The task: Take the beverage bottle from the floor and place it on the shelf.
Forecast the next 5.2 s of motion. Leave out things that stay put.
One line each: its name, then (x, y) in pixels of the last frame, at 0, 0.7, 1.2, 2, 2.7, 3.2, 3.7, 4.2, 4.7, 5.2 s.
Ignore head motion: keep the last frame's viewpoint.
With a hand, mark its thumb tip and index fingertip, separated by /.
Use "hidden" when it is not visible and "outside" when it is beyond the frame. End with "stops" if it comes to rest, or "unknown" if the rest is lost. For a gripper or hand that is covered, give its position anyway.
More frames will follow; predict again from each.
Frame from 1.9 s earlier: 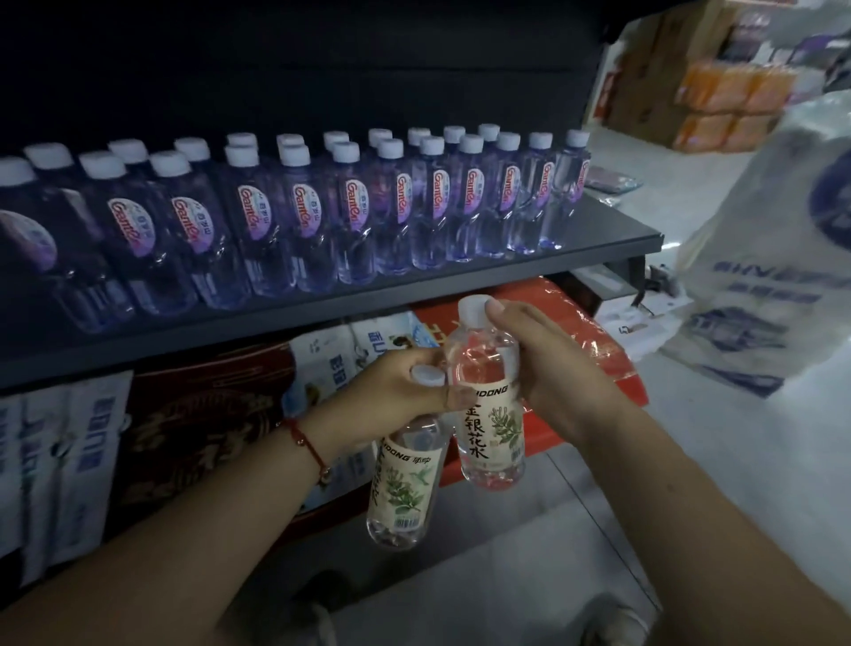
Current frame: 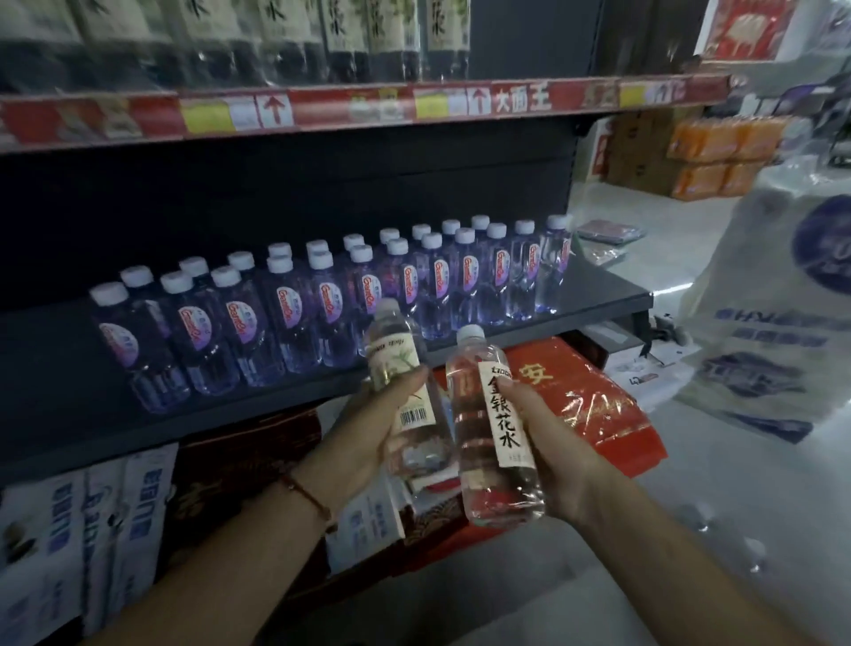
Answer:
clear honeysuckle water bottle with cream label: (492, 429) outside outside outside outside outside outside outside hidden hidden
clear honeysuckle water bottle with cream label: (406, 393) (251, 80) (247, 72) (230, 57) outside outside outside outside hidden hidden
left hand: (430, 377)/(430, 384) (304, 135)/(251, 51) (297, 126)/(245, 59) (288, 79)/(247, 74) (393, 84)/(387, 30) (361, 148)/(362, 113) (366, 154)/(359, 119) (550, 295)/(548, 235) (707, 537)/(717, 499) (705, 531)/(693, 513)
right hand: (485, 388)/(460, 419) outside outside (331, 49)/outside (414, 52)/outside (405, 55)/(426, 24) (391, 51)/(421, 18) (596, 311)/(621, 265) (727, 558)/(775, 544) (738, 549)/(754, 551)

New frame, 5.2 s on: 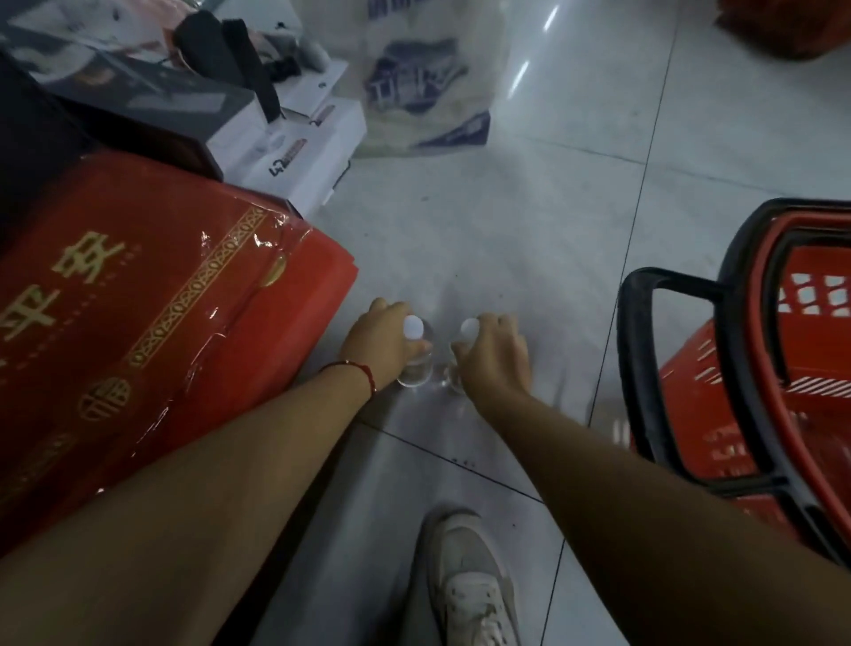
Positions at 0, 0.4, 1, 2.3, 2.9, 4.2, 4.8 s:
clear honeysuckle water bottle with cream label: (464, 354) (443, 382) hidden hidden hidden hidden hidden
clear honeysuckle water bottle with cream label: (415, 353) (361, 390) hidden hidden hidden hidden hidden
left hand: (426, 341)/(409, 324) (373, 349)/(325, 364) unknown
right hand: (462, 340)/(477, 327) (417, 357)/(450, 356) unknown

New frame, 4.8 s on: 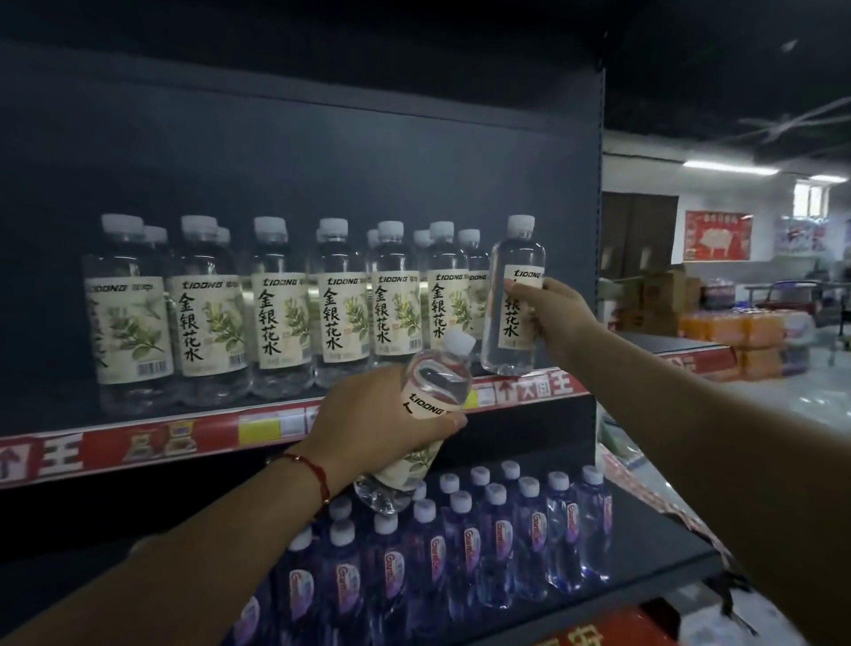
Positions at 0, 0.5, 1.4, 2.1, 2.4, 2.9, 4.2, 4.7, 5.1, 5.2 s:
clear honeysuckle water bottle with cream label: (513, 296) (494, 297) stops
clear honeysuckle water bottle with cream label: (418, 424) (416, 418) (496, 347) (544, 295) (535, 297) (527, 289) stops
left hand: (466, 416)/(427, 395) (463, 404)/(431, 387) (541, 315)/(491, 351) (431, 434)/(427, 404) (432, 429)/(429, 402) (432, 439)/(427, 375) (149, 239)/(156, 195) (141, 247)/(148, 216) (152, 253)/(141, 219) (152, 251)/(138, 214)
right hand: (503, 287)/(508, 290) (480, 289)/(485, 295) (454, 422)/(464, 387) (514, 343)/(536, 329) (512, 337)/(537, 324) (513, 384)/(532, 326) (171, 207)/(181, 197) (200, 229)/(203, 228) (210, 230)/(199, 232) (210, 229)/(199, 234)

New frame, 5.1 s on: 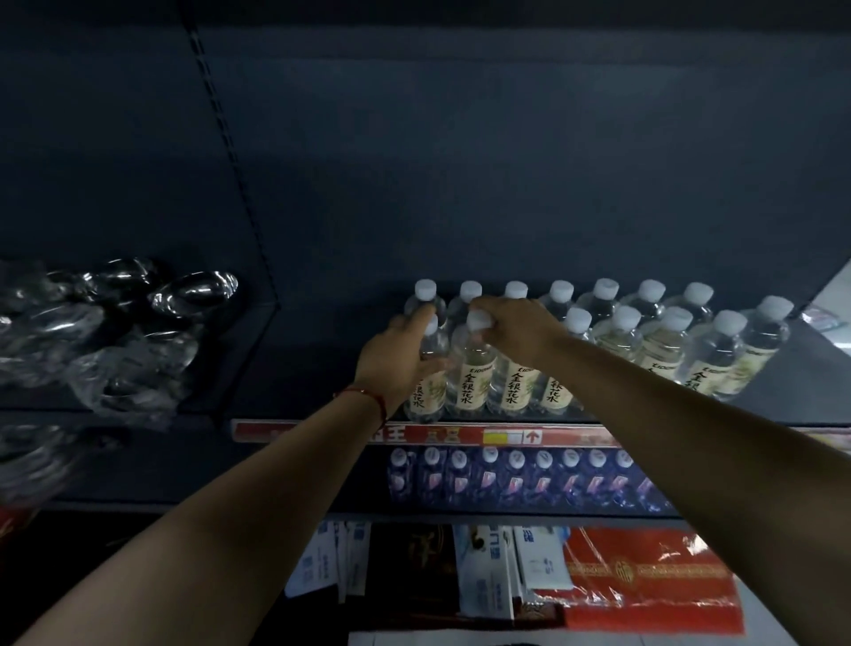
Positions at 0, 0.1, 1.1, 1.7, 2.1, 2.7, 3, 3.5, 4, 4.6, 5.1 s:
clear honeysuckle water bottle with cream label: (562, 373) (562, 373) (562, 373) (562, 373) (562, 373) (562, 373) (562, 373) (562, 373) (604, 365) (614, 359) (646, 351)
clear honeysuckle water bottle with cream label: (614, 344) (614, 344) (614, 344) (614, 344) (614, 344) (614, 344) (614, 344) (614, 344) (614, 344) (614, 344) (656, 360)
left hand: (453, 360)/(435, 311) (453, 358)/(432, 306) (482, 353)/(473, 284) (488, 354)/(491, 302) (491, 353)/(485, 297) (496, 367)/(492, 329) (531, 353)/(514, 296) (530, 370)/(529, 313) (582, 363)/(585, 301) (589, 360)/(588, 301) (636, 363)/(635, 320)
right hand: (484, 328)/(470, 315) (484, 327)/(470, 316) (517, 324)/(511, 300) (525, 332)/(509, 321) (520, 327)/(503, 309) (505, 304)/(502, 296) (519, 286)/(514, 274) (582, 324)/(574, 315) (615, 322)/(611, 308) (628, 329)/(612, 303) (666, 325)/(657, 315)

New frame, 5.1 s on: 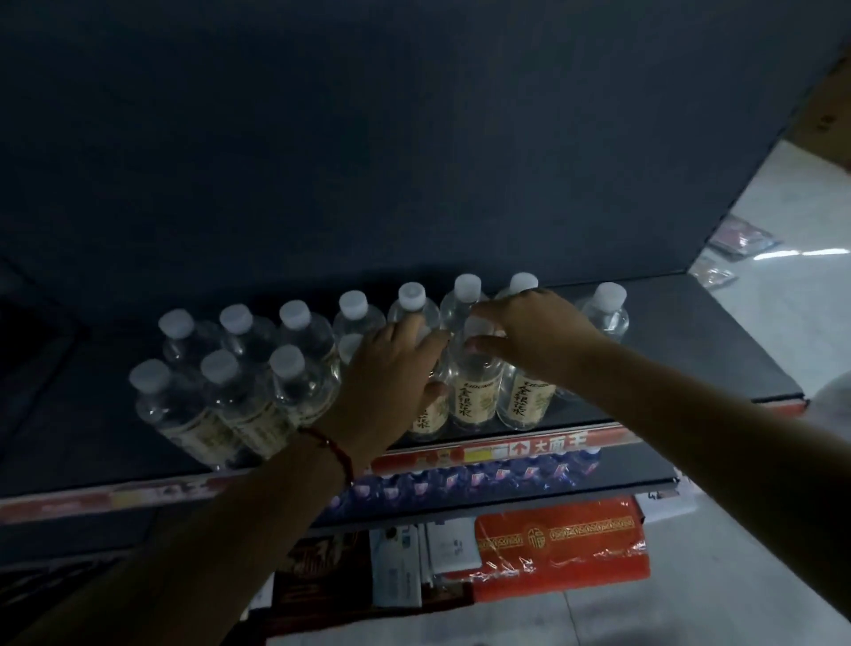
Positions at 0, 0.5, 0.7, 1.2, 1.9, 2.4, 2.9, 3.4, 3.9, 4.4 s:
clear honeysuckle water bottle with cream label: (598, 326) (598, 326) (598, 326) (598, 326) (598, 326) (590, 341) (577, 349) (575, 363) (574, 361) (557, 363)
left hand: (444, 387)/(442, 332) (445, 388)/(441, 324) (485, 381)/(464, 298) (510, 370)/(487, 310) (519, 384)/(500, 305) (543, 384)/(544, 307) (538, 384)/(545, 307) (540, 386)/(545, 302) (550, 387)/(557, 309) (570, 555)/(561, 485)
right hand: (471, 340)/(470, 323) (478, 345)/(461, 322) (490, 335)/(473, 298) (537, 344)/(521, 316) (565, 336)/(555, 290) (580, 321)/(598, 306) (570, 359)/(572, 323) (581, 373)/(579, 330) (582, 370)/(616, 298) (625, 572)/(649, 494)

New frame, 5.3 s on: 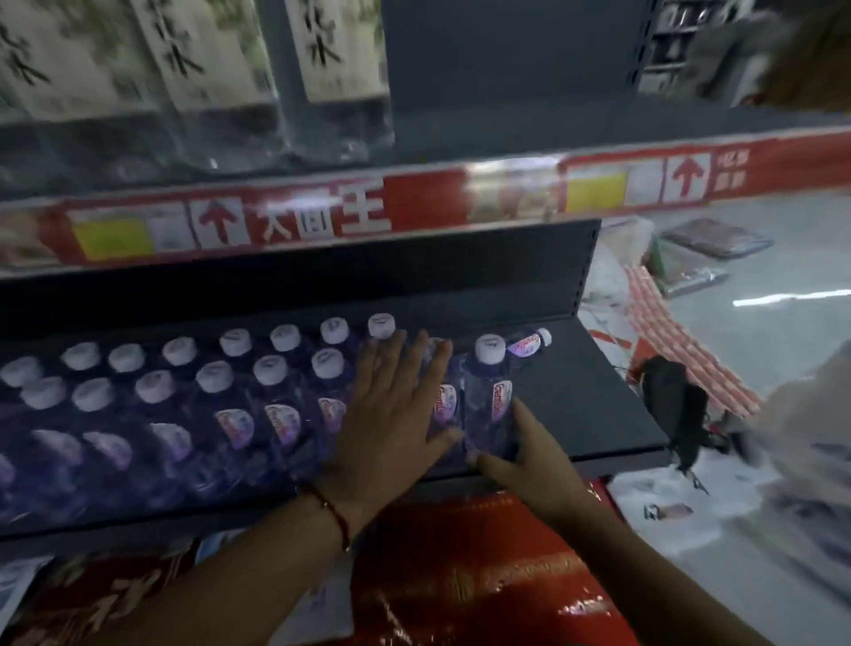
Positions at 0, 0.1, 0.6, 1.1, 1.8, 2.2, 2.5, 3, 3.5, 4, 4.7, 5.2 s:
purple Ganten water bottle: (519, 349) (519, 349) (519, 349) (511, 340) (548, 391) (540, 409) (540, 412) (534, 419) (524, 490) stops
left hand: (458, 427)/(439, 342) (453, 418)/(434, 344) (451, 401)/(429, 345) (444, 401)/(427, 345) (446, 397)/(433, 345) (444, 397)/(431, 347) (441, 390)/(431, 348) (441, 394)/(433, 348) (438, 394)/(436, 344) (439, 399)/(440, 351) stops
right hand: (469, 456)/(483, 396) (474, 455)/(487, 413) (508, 449)/(510, 391) (489, 369)/(490, 355) (522, 420)/(542, 388) (507, 445)/(539, 398) (517, 448)/(529, 407) (506, 453)/(521, 410) (527, 406)/(563, 350) (492, 393)/(479, 338) (492, 400)/(481, 336) (505, 385)/(527, 313)

